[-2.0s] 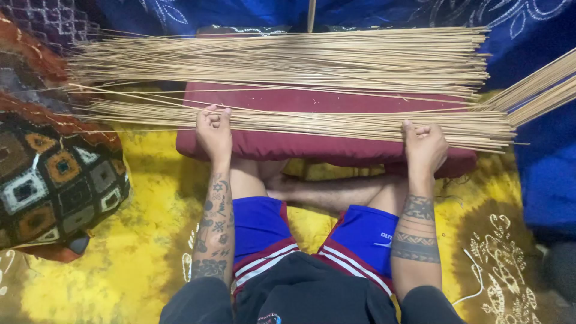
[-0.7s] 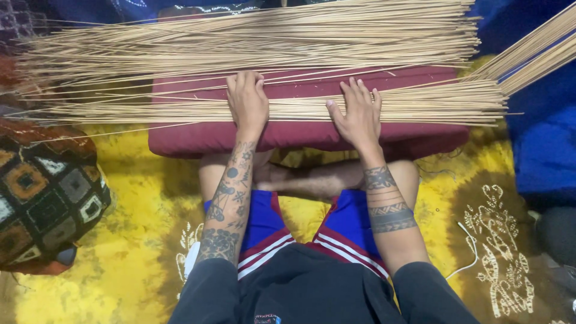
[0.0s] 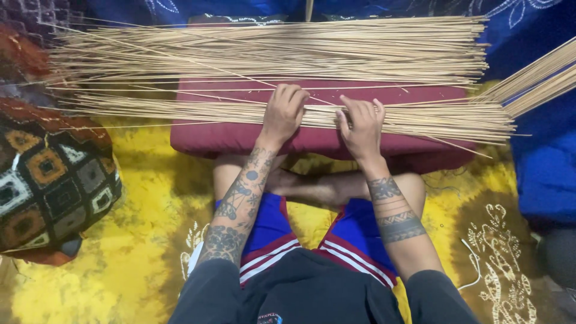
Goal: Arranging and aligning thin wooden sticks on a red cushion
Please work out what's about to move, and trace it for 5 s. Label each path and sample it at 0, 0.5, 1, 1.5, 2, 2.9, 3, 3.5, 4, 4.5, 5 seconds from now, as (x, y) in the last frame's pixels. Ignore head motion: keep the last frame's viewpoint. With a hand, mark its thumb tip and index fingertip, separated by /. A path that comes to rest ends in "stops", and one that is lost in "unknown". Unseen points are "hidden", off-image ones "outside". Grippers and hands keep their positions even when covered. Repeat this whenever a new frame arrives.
thin wooden stick: (270, 86) (278, 88) (280, 97) (290, 93) (322, 135) (357, 125) (362, 131) (365, 142) (363, 146) (357, 139) (307, 98)
left hand: (305, 100)/(307, 97) (240, 81)/(225, 77) (246, 80)/(232, 76) (274, 79)/(265, 76) (250, 102)/(254, 94) (255, 87)/(261, 82) (265, 90)/(271, 84) (245, 99)/(255, 93) (261, 111)/(264, 104) (278, 115)/(280, 111) (221, 68)/(224, 64)
right hand: (338, 112)/(340, 98) (361, 121)/(362, 120) (343, 125)/(344, 124) (352, 134)/(349, 130) (362, 152)/(358, 150) (381, 135)/(377, 136) (388, 142)/(385, 140) (379, 152)/(379, 149) (377, 155)/(376, 151) (362, 145)/(360, 139) (372, 121)/(367, 118)

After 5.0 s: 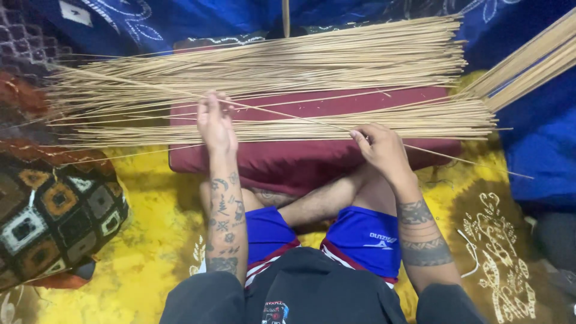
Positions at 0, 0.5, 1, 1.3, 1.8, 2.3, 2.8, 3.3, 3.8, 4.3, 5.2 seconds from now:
thin wooden stick: (292, 117) (221, 98) (214, 106) (225, 118) (278, 121) hidden hidden hidden hidden hidden hidden
thin wooden stick: (234, 110) (234, 110) (234, 110) (234, 110) (234, 110) (234, 110) (234, 110) (297, 95) (364, 131) (389, 148) (335, 129)
left hand: (208, 96)/(211, 92) (193, 91)/(196, 94) (204, 104)/(207, 100) (190, 117)/(190, 116) (258, 119)/(258, 116) (252, 123)/(261, 139) (297, 106)/(298, 106) (254, 96)/(259, 90) (273, 113)/(284, 105) (257, 106)/(225, 95) (182, 115)/(182, 112)
right hand: (356, 134)/(351, 131) (339, 118)/(334, 118) (358, 122)/(351, 119) (389, 121)/(385, 118) (395, 120)/(391, 115) (391, 127)/(391, 121) (349, 107)/(345, 99) (390, 99)/(388, 95) (379, 133)/(372, 131) (349, 128)/(338, 123) (355, 125)/(350, 123)

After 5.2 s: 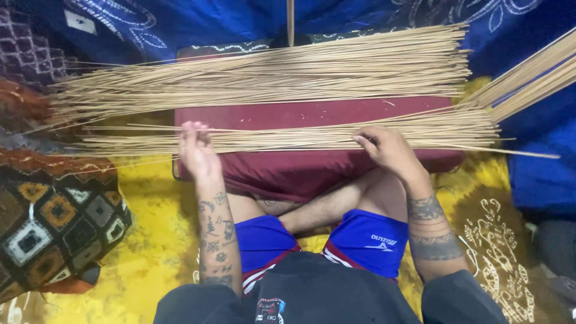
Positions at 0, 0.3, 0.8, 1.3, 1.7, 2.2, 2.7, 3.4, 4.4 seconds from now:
thin wooden stick: (337, 138) (296, 132) (258, 129) hidden hidden hidden hidden hidden hidden
left hand: (186, 127)/(186, 124) (192, 129)/(189, 120) (219, 124)/(220, 122) (243, 137)/(217, 144) (373, 145)/(362, 117) (395, 153)/(398, 129) (378, 130)/(378, 128) (381, 134)/(381, 133) (293, 145)/(280, 137)
right hand: (359, 139)/(353, 137) (368, 135)/(367, 133) (408, 136)/(409, 133) (445, 128)/(440, 128) (491, 141)/(525, 135) (501, 123)/(481, 122) (539, 127)/(531, 119) (498, 118)/(496, 105) (458, 112)/(505, 132)

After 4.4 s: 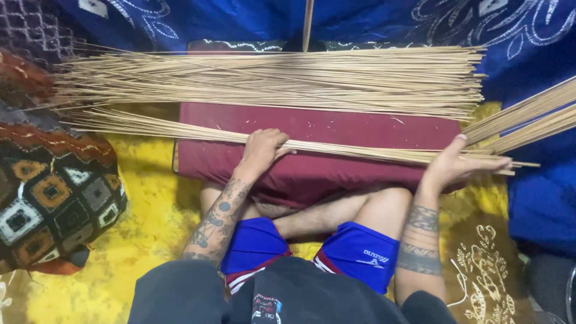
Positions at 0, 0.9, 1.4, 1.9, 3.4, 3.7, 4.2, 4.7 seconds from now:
thin wooden stick: hidden hidden (312, 124) (388, 177) (375, 191) (367, 183) (359, 178) (358, 173)
left hand: (297, 153)/(284, 144) (294, 155)/(284, 136) (231, 117)/(222, 106) (296, 130)/(302, 127) (288, 144)/(291, 138) (270, 139)/(272, 132) (276, 139)/(282, 135) (258, 135)/(260, 127)
right hand: (467, 138)/(512, 165) (337, 114)/(339, 112) (351, 131)/(351, 127) (343, 157)/(342, 154) (316, 164)/(309, 161) (318, 164)/(313, 160) (319, 163)/(314, 159) (324, 161)/(317, 160)

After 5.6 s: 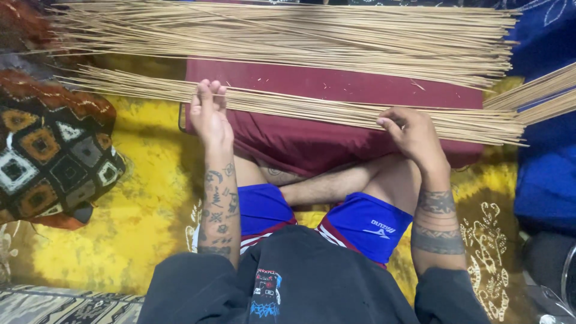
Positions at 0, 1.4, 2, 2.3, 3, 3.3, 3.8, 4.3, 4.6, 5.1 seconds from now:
thin wooden stick: hidden hidden hidden (280, 69) (315, 79) (314, 79) (343, 93) (355, 92) (354, 92) (355, 98)
left hand: (198, 87)/(205, 82) (221, 90)/(186, 91) (295, 70)/(294, 56) (288, 69)/(289, 69) (303, 78)/(305, 73) (305, 78)/(305, 69) (347, 102)/(356, 92) (344, 95)/(347, 90) (345, 95)/(345, 90) (346, 100)/(348, 98)
right hand: (383, 121)/(378, 117) (366, 99)/(371, 83) (352, 97)/(364, 79) (352, 97)/(365, 82) (419, 98)/(410, 100) (419, 96)/(407, 98) (411, 97)/(394, 99) (411, 95)/(403, 94) (414, 93)/(413, 107) (410, 95)/(395, 102)

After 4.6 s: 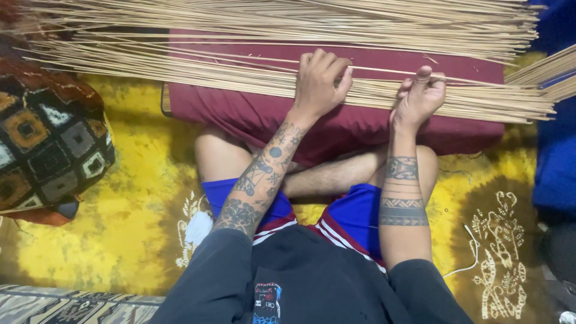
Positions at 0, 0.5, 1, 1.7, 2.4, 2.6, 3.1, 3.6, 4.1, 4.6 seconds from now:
thin wooden stick: (360, 67) (361, 74) (361, 77) (366, 79) (371, 80) (372, 77) (374, 81) (378, 84) (383, 85) (386, 86)
left hand: (350, 70)/(350, 65) (351, 75)/(353, 74) (352, 78)/(352, 78) (352, 81)/(354, 78) (355, 79)/(354, 79) (355, 78)/(353, 77) (356, 81)/(354, 80) (353, 81)/(353, 78) (351, 82)/(354, 76) (352, 79)/(353, 73)
right hand: (429, 67)/(427, 84) (424, 69)/(406, 79) (415, 75)/(390, 100) (388, 76)/(384, 95) (394, 75)/(384, 98) (389, 75)/(380, 98) (395, 75)/(384, 94) (404, 79)/(389, 101) (398, 78)/(384, 99) (402, 81)/(388, 101)

